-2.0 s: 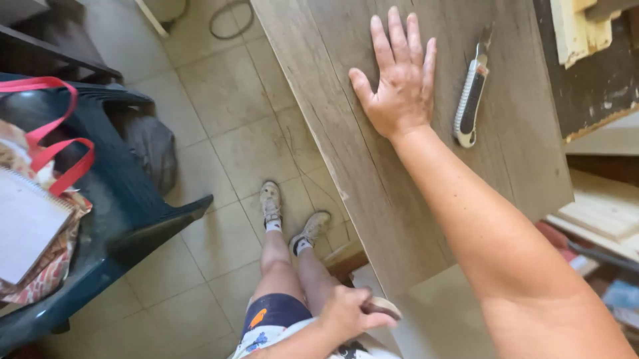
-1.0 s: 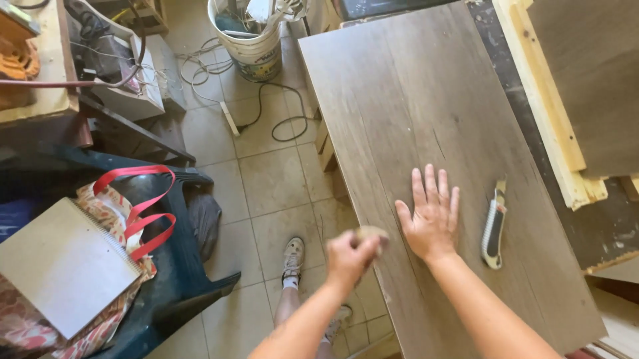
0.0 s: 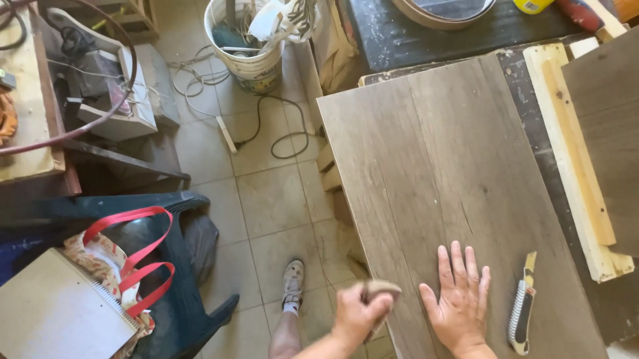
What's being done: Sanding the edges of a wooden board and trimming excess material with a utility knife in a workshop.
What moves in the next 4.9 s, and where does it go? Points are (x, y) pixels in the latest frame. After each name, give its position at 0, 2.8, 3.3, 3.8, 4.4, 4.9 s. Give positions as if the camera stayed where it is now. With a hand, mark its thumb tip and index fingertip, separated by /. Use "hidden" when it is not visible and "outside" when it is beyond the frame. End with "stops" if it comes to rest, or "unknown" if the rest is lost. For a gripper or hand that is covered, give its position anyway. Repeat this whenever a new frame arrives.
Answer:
folded sandpaper disc: (381, 295) (305, 113) (309, 124) (310, 99) (341, 181) (390, 349)
left hand: (385, 283)/(381, 284) (293, 115)/(306, 96) (295, 126)/(314, 89) (311, 91)/(305, 99) (348, 169)/(328, 188) outside

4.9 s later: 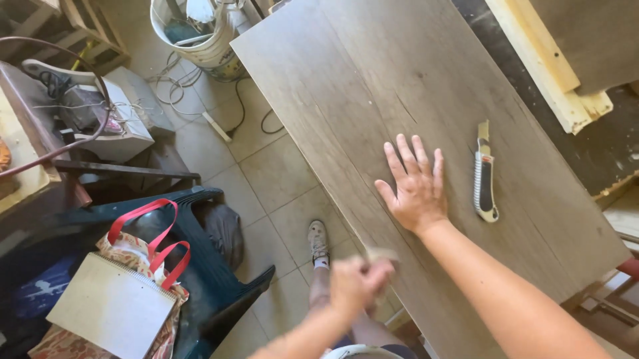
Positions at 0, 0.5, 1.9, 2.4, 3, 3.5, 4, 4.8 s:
folded sandpaper disc: (381, 262) (360, 177) (378, 168) stops
utility knife: (484, 177) (484, 177) (309, 213) (314, 220) (313, 216) (321, 221) (317, 218) (338, 235)
left hand: (392, 268)/(368, 275) (348, 159)/(348, 168) (288, 205)/(338, 217) (298, 209)/(347, 226) (301, 203)/(346, 225) (310, 210)/(353, 233) (306, 208)/(351, 230) (330, 233)/(368, 246)
right hand: (375, 183)/(386, 147) (389, 310)/(386, 276) (474, 345)/(460, 347) (475, 344)/(455, 353) (474, 342)/(456, 346) stops

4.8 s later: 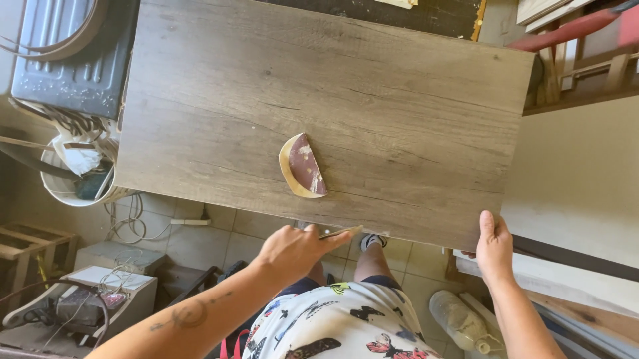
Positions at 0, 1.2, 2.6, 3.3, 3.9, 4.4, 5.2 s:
utility knife: (326, 235) (351, 240) (196, 270) (100, 207) (114, 206) (167, 208) (172, 209)
left hand: (311, 248)/(346, 231) (336, 253)/(371, 238) (207, 276)/(203, 275) (134, 188)/(116, 216) (158, 192)/(129, 221) (206, 202)/(175, 221) (210, 200)/(181, 220)
right hand: (490, 212)/(486, 221) (486, 212)/(483, 218) (295, 252)/(281, 219) (320, 166)/(318, 138) (314, 168)/(316, 139) stops

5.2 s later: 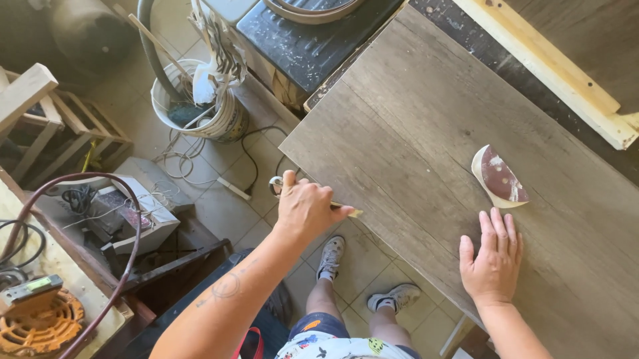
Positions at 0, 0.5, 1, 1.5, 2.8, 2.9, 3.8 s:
utility knife: (316, 199) (320, 200) (320, 201) (318, 201) (325, 209) (340, 217) (366, 240)
left hand: (356, 212)/(317, 213) (361, 216)/(320, 214) (360, 217)/(319, 216) (357, 217)/(316, 217) (368, 226)/(325, 224) (377, 234)/(337, 233) (401, 258)/(373, 245)

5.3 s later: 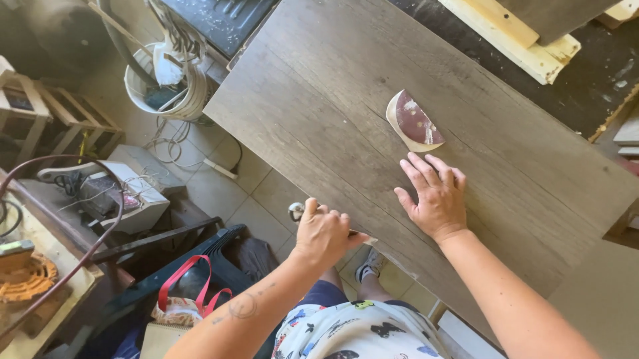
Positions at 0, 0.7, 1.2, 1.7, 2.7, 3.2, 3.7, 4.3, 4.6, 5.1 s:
utility knife: (333, 226) (324, 219) (325, 220) (340, 202) (338, 218) (340, 219) (348, 227) (356, 231) stops
left hand: (368, 240)/(341, 230) (358, 230)/(331, 221) (365, 233)/(336, 222) (332, 209)/(362, 189) (313, 206)/(353, 228) (317, 208)/(354, 229) (325, 222)/(365, 238) (333, 227)/(371, 241) stops
right hand: (398, 188)/(402, 163) (398, 188)/(402, 162) (400, 190)/(403, 165) (490, 279)/(495, 275) (516, 297)/(500, 319) (518, 298)/(505, 325) (518, 297)/(501, 313) (515, 296)/(499, 309) (517, 296)/(500, 308) (517, 296)/(499, 313)

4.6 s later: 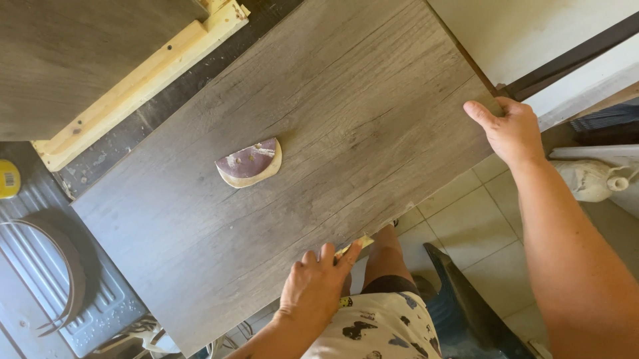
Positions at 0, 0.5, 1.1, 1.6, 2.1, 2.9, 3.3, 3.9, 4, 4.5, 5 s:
utility knife: (340, 253) (344, 253) (351, 249) (340, 254) (346, 248) (361, 240) (360, 240) (365, 235) (357, 240) (375, 227) (381, 223)
left hand: (327, 276)/(355, 243) (331, 275)/(358, 241) (332, 276)/(364, 238) (327, 278)/(355, 242) (332, 276)/(362, 234) (347, 267)/(375, 228) (347, 270)/(375, 226) (352, 262)/(381, 221) (343, 271)/(372, 227) (362, 255)/(390, 213) (365, 253)/(396, 209)
right hand: (467, 104)/(478, 120) (466, 103)/(484, 124) (465, 103)/(479, 119) (466, 102)/(482, 124) (466, 101)/(491, 100) (466, 101)/(481, 122) (465, 102)/(479, 123) (465, 101)/(475, 118) (466, 101)/(486, 102) (466, 98)/(497, 98) (468, 98)/(496, 98)

